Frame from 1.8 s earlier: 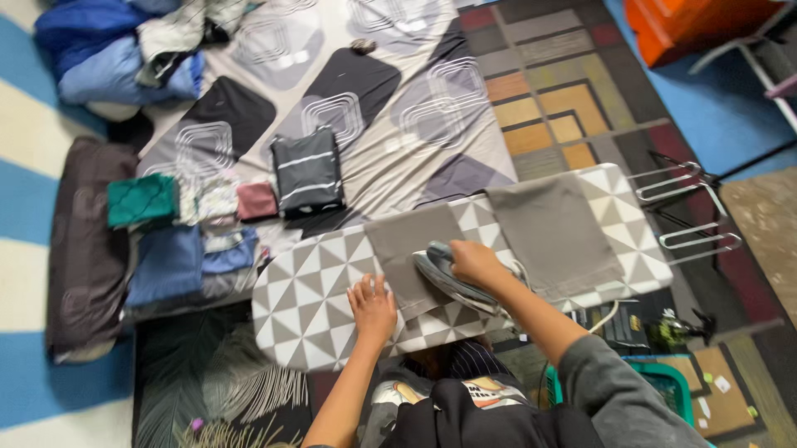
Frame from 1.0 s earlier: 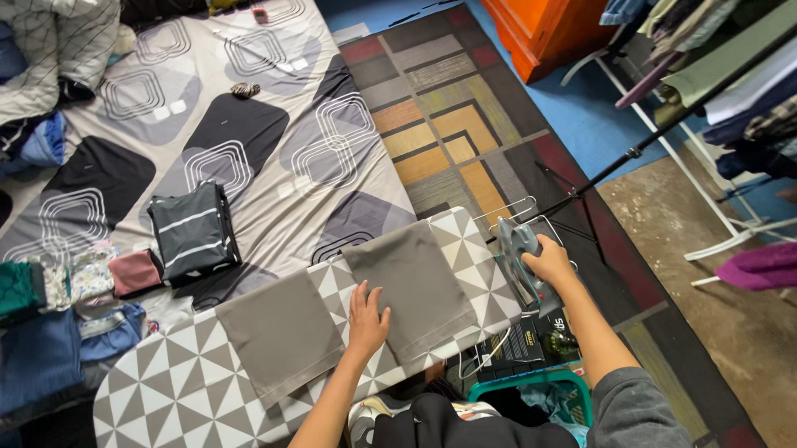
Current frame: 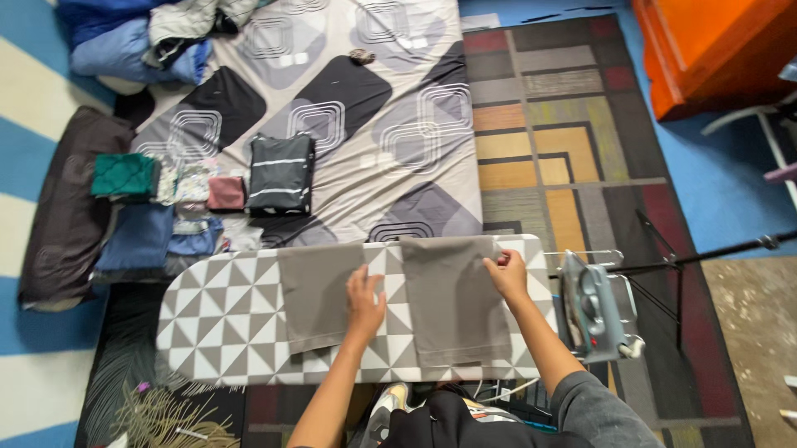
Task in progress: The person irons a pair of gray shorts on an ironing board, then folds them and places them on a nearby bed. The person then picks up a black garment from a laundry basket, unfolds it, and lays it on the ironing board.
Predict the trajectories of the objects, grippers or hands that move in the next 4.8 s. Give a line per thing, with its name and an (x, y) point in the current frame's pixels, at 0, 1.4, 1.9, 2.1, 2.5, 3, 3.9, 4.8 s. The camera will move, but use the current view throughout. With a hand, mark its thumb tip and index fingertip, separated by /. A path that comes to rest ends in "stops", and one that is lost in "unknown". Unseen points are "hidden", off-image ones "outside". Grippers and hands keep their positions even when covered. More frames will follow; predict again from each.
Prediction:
gray trousers: (405, 299) (288, 310) (360, 384) (375, 347) (373, 317) (371, 321) (329, 281) (373, 312)
left hand: (383, 295)/(379, 277) (175, 330)/(182, 305) outside/(302, 431) (304, 420)/(290, 402) (285, 339)/(272, 322) (291, 239)/(284, 255) (184, 265)/(195, 256) (284, 275)/(285, 273)
right hand: (485, 259)/(504, 251) (439, 336)/(440, 332) (468, 434)/(474, 407) (459, 397)/(467, 373) (464, 293)/(469, 286) (446, 230)/(468, 240) (499, 283)/(502, 265) (468, 271)/(472, 275)

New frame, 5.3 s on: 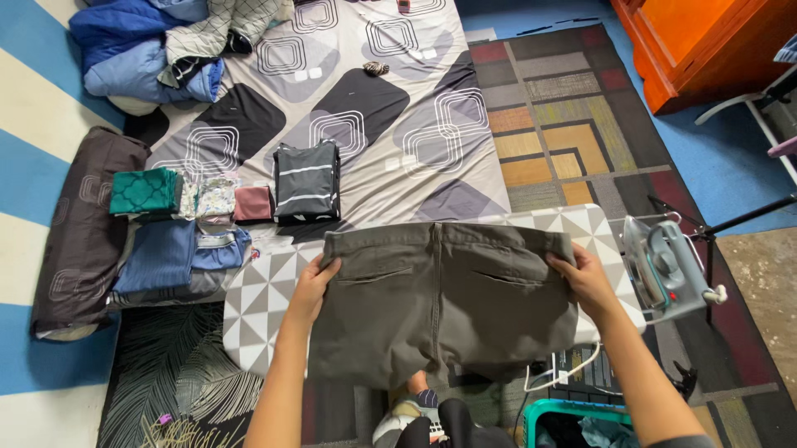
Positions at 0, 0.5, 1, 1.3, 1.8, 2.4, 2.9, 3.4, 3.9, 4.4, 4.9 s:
gray trousers: (442, 299) outside outside outside (467, 401) (506, 361) (528, 364) (533, 292) (461, 243) (446, 266) (449, 276)
left hand: (339, 264)/(344, 255) outside (492, 396)/(494, 395) (491, 391)/(469, 319) (361, 402)/(386, 374) (392, 385)/(390, 371) (416, 404)/(422, 388) (435, 400)/(434, 369) (395, 254)/(388, 249) (388, 288)/(381, 284) (412, 323)/(417, 330)
right hand: (551, 260)/(547, 248) outside (498, 424)/(498, 409) (490, 418)/(495, 411) (541, 388)/(565, 384) (619, 379)/(647, 377) (643, 362)/(664, 356) (615, 205)/(634, 191) (517, 138)/(527, 126) (504, 277)/(507, 282) (514, 304)/(521, 313)

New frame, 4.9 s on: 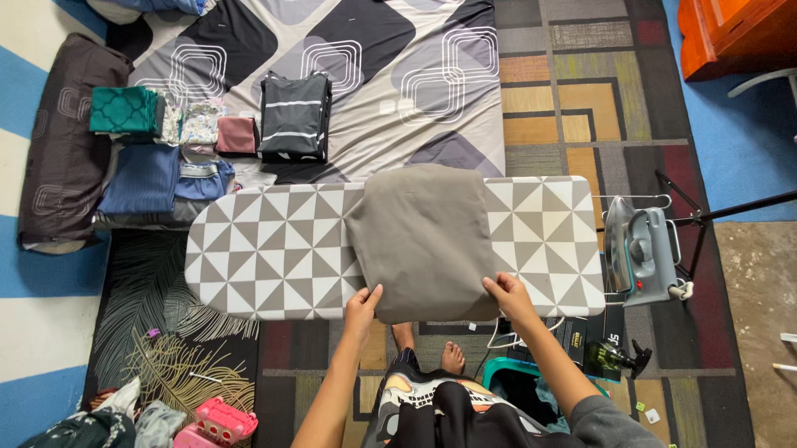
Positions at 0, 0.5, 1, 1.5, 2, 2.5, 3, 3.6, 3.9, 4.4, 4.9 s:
gray trousers: (423, 244) (428, 248) (428, 257) (428, 257) (442, 299) (454, 369) (465, 417) (464, 418) (462, 418) (469, 442) (470, 416)
left hand: (379, 287)/(384, 294) (378, 296)/(376, 296) (390, 319)/(379, 314) (408, 343)/(403, 337) (419, 411)/(417, 403) outside outside outside outside outside outside/(439, 433)
right hand: (483, 280)/(490, 289) (489, 295)/(503, 290) (491, 320)/(501, 324) (474, 333)/(478, 320) (489, 419)/(487, 402) outside outside outside outside outside outside

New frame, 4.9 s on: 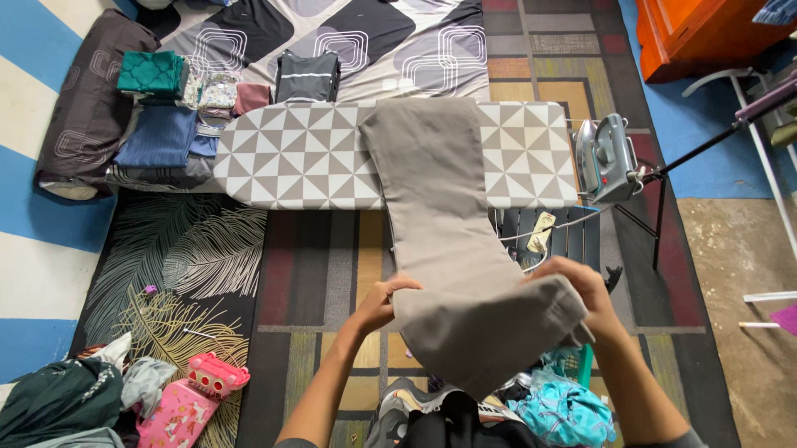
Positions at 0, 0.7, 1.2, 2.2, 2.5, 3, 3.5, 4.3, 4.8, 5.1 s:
gray trousers: (448, 236) (428, 201) (439, 208) (429, 150) (429, 137) (422, 154) (423, 125) (434, 186) (434, 164) (429, 172)
left hand: (417, 301)/(421, 284) (405, 275)/(407, 277) (419, 313)/(419, 289) (402, 215)/(398, 213) (407, 138)/(401, 138) (389, 158)/(385, 162) (389, 123)/(391, 134) (408, 250)/(403, 252) (397, 177)/(387, 162) (390, 149)/(376, 143)
right hand: (539, 305)/(535, 287) (474, 266)/(473, 275) (491, 293)/(498, 278) (499, 219)/(494, 192) (471, 196)/(470, 192) (454, 128)/(452, 139) (466, 122)/(463, 130) (487, 237)/(481, 243) (472, 176)/(473, 163) (465, 146)/(469, 141)

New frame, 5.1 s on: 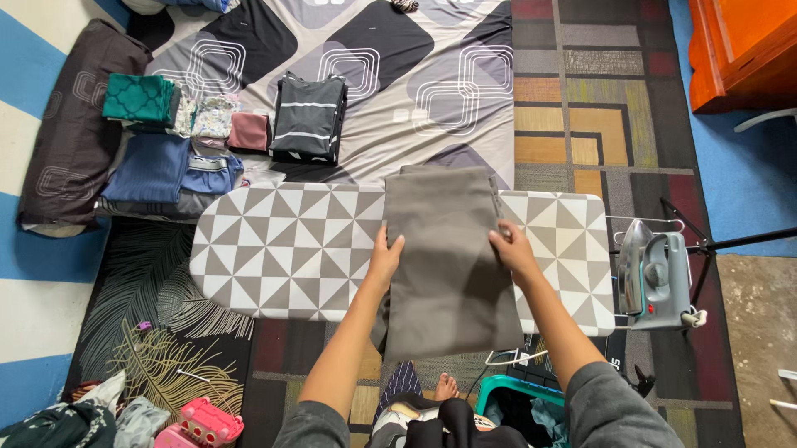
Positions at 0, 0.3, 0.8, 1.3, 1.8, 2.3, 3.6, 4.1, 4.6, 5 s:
gray trousers: (447, 261) (446, 254) (444, 255) (443, 251) (451, 250) (481, 307) (439, 258) (445, 256) stops
left hand: (403, 237)/(387, 222) (404, 254)/(387, 238) (403, 230)/(381, 207) (396, 243)/(391, 237) (399, 217)/(403, 211) (430, 357)/(425, 339) (398, 215)/(380, 181) (396, 242)/(370, 220) (406, 308)/(400, 295) (405, 268)/(379, 244)
right hand: (490, 234)/(494, 222) (490, 252)/(496, 244) (485, 234)/(495, 224) (486, 233)/(490, 238) (520, 221)/(514, 214) (586, 368)/(593, 353) (481, 221)/(483, 213) (487, 276)/(494, 268) (488, 307)/(485, 308) (492, 273)/(512, 263)

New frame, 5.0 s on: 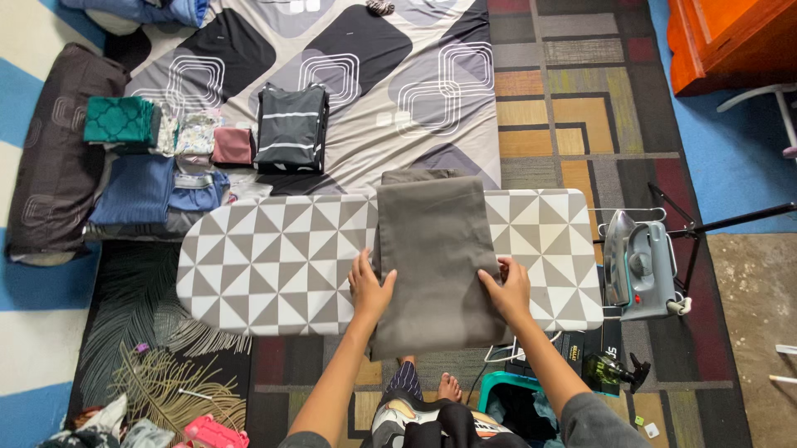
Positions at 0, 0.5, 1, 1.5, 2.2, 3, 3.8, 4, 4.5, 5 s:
gray and teal clothes iron: (639, 265) (639, 265) (639, 265) (639, 261) (476, 291) (497, 277) (447, 301) (428, 284) (430, 309) (436, 308)
gray trousers: (436, 261) (435, 251) (440, 244) stops
left hand: (394, 273)/(367, 251) (399, 214)/(383, 199) (420, 259)/(421, 231) (431, 275)/(424, 248) (414, 282)/(403, 253) (414, 286)/(403, 254) (363, 288)/(355, 261) (363, 290)/(358, 262) (377, 288)/(370, 289) (374, 290)/(370, 291)
right hand: (480, 273)/(500, 261) (475, 223)/(485, 225) (550, 240)/(565, 229) (634, 253)/(644, 249) (467, 281)/(483, 270) (502, 265)/(523, 261) (451, 296)/(454, 279) (430, 278)/(436, 264) (435, 310)/(435, 287) (445, 313)/(438, 292)

